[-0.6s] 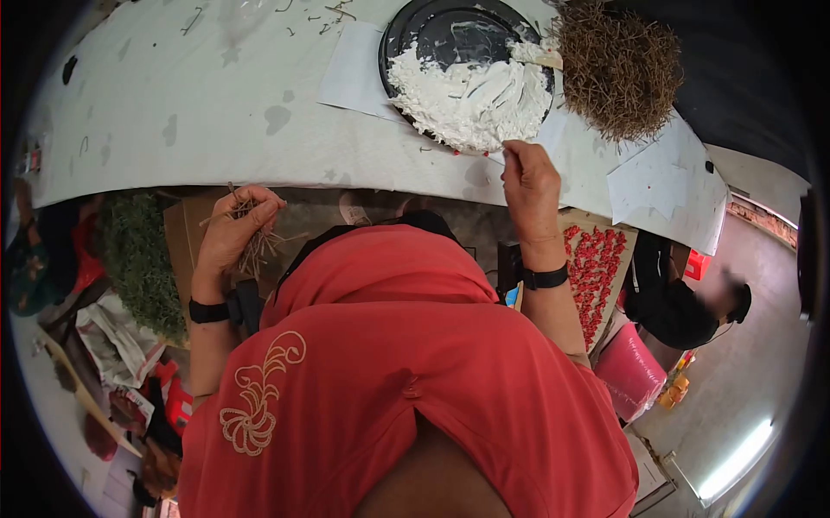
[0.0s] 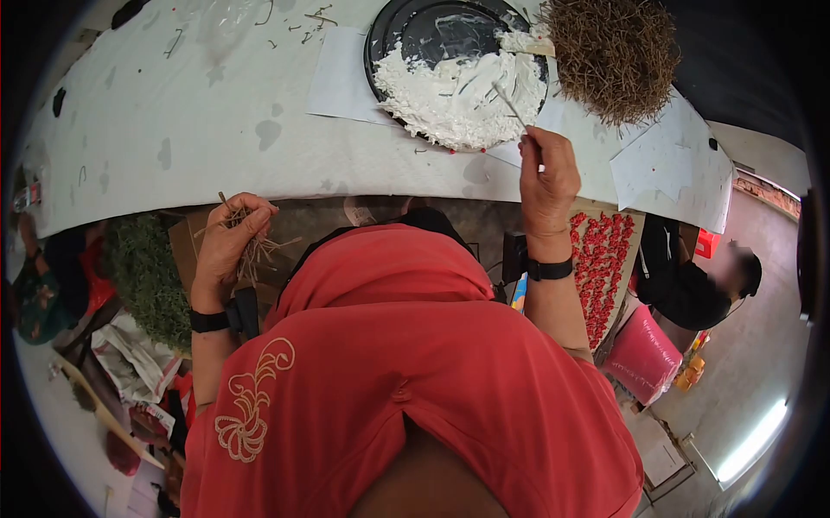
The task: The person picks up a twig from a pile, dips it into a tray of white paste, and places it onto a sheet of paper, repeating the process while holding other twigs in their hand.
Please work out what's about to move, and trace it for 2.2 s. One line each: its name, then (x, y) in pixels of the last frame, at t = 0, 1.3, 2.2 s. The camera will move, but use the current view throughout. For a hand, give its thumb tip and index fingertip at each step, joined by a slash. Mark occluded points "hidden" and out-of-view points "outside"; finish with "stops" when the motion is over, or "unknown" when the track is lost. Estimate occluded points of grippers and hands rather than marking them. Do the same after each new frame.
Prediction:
paste-coated twig: (511, 107) (498, 133) (490, 139)
right hand: (531, 139)/(533, 130) (513, 145)/(516, 148) (513, 146)/(514, 141)

